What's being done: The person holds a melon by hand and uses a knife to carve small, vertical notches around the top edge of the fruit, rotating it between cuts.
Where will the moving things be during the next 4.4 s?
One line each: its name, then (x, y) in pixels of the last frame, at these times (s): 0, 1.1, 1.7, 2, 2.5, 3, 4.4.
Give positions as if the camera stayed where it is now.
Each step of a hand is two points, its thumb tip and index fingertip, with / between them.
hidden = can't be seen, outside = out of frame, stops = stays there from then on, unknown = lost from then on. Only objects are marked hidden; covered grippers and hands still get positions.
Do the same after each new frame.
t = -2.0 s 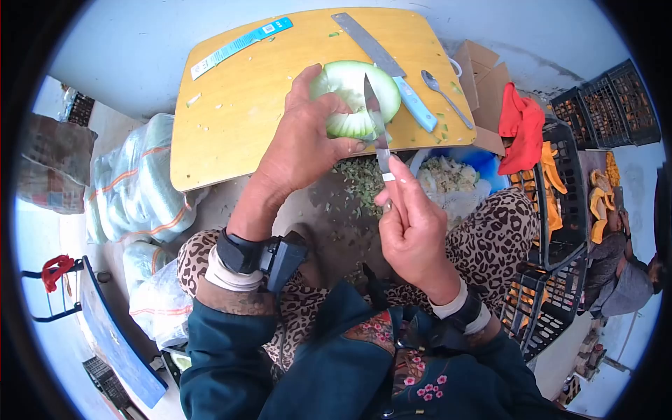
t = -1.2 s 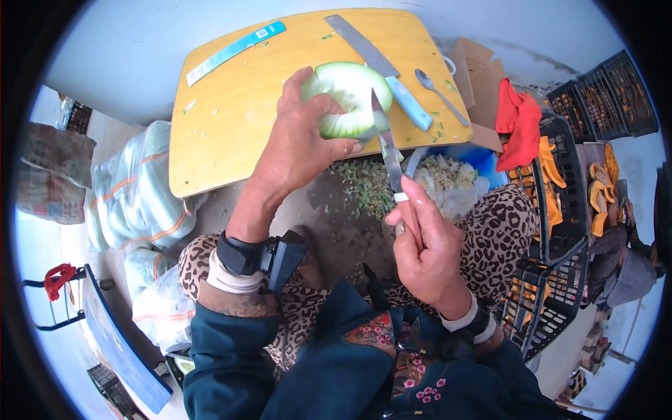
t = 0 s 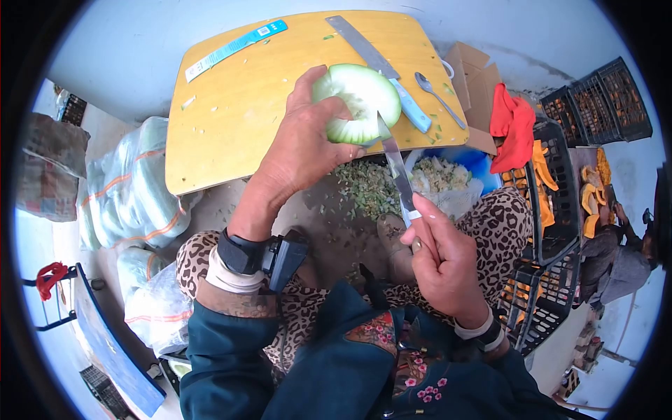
small pointed paring knife: (403, 189) (406, 190) (403, 173) (397, 157) (402, 141) (403, 139) (412, 180)
left hand: (350, 150)/(344, 117) (358, 151)/(350, 118) (358, 145)/(351, 111) (356, 140)/(348, 109) (360, 141)/(351, 111) (369, 145)/(358, 115) (356, 146)/(349, 115)
right hand: (419, 243)/(415, 196) (421, 248)/(419, 199) (412, 229)/(412, 179) (410, 207)/(405, 159) (423, 188)/(411, 145) (419, 193)/(411, 151) (426, 229)/(425, 181)

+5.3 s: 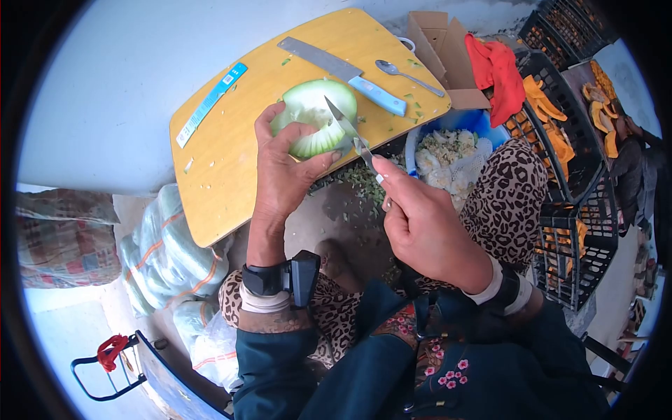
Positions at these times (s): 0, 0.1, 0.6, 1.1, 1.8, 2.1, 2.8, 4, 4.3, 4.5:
small pointed paring knife: (365, 155) (360, 146) (362, 149) (373, 164) (367, 158) (377, 173) (405, 133) (377, 182) (377, 183) (381, 185)
right hand: (393, 203)/(377, 159) (386, 193)/(372, 151) (391, 202)/(375, 157) (397, 213)/(386, 168) (393, 201)/(378, 158) (404, 215)/(389, 174) (410, 184)/(401, 146) (404, 223)/(393, 182) (403, 227)/(391, 185) (406, 232)/(394, 188)

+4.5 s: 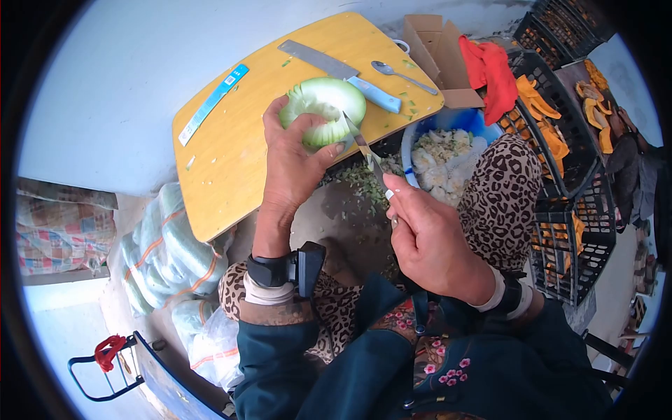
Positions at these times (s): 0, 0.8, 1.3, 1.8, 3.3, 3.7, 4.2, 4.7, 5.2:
small pointed paring knife: (377, 171) (379, 171) (370, 152) (366, 147) (367, 162) (367, 161) (344, 129) (353, 147) (376, 157)
left hand: (338, 148)/(323, 122) (340, 149)/(323, 124) (343, 154)/(328, 127) (346, 154)/(328, 129) (327, 147)/(310, 125) stops
right hand: (402, 217)/(389, 173) (404, 229)/(388, 178) (393, 207)/(383, 160) (387, 206)/(377, 157) (393, 207)/(378, 162) (394, 203)/(379, 159) (363, 181)/(354, 134) (373, 195)/(365, 147) (399, 202)/(387, 160)

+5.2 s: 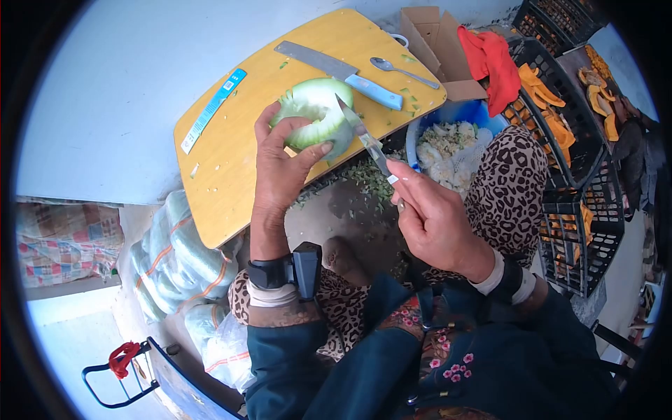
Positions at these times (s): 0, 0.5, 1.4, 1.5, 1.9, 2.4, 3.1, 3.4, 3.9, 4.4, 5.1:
small pointed paring knife: (379, 159) (377, 167) (375, 169) (371, 163) (350, 127) (378, 180) (394, 198) (375, 172) (379, 173) stops
right hand: (405, 203)/(390, 162) (404, 213)/(389, 169) (406, 217)/(386, 170) (398, 219)/(382, 170) (368, 179)/(364, 132) (408, 237)/(391, 188) (434, 242)/(408, 203) (411, 214)/(389, 176) stops

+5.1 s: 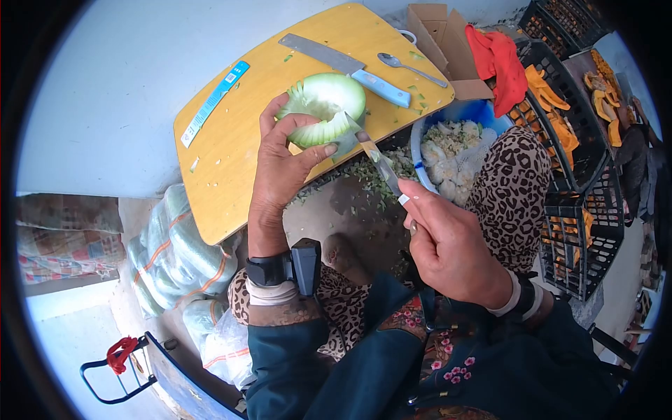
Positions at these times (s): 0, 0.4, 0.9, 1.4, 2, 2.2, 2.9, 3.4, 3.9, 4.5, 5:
small pointed paring knife: (390, 176) (390, 176) (381, 161) (367, 143) (396, 183) (393, 170) (395, 175) (395, 176) (384, 157) (397, 177) (392, 167)
left hand: (332, 150)/(318, 126) (331, 149)/(318, 125) (334, 152)/(320, 128) (334, 151)/(319, 125) (332, 148)/(318, 124) (337, 149)/(320, 125) (341, 149)/(321, 127) (346, 152)/(327, 127) (349, 152)/(332, 127) (351, 150)/(333, 124) (328, 145)/(310, 125)

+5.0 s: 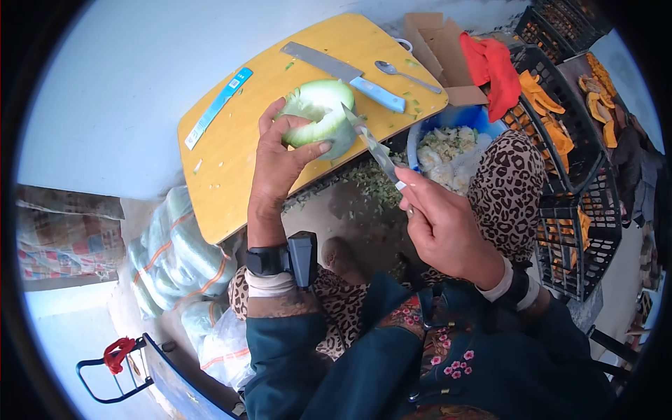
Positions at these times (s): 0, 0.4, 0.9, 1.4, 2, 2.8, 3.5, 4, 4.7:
small pointed paring knife: (386, 166) (376, 159) (375, 160) (377, 162) (371, 157) (359, 144) (389, 155) (395, 151) (426, 145)
left hand: (327, 147)/(310, 128) (327, 150)/(312, 128) (327, 150)/(312, 128) (327, 150)/(312, 128) (332, 153)/(315, 129) (336, 151)/(318, 128) (335, 145)/(321, 121) (379, 181)/(374, 176) (420, 136)/(409, 143)
right hand: (414, 212)/(400, 171) (406, 201)/(390, 161) (405, 200)/(388, 161) (405, 207)/(390, 165) (398, 200)/(383, 158) (375, 192)/(371, 148) (412, 199)/(403, 161) (419, 195)/(409, 155) (445, 192)/(440, 153)

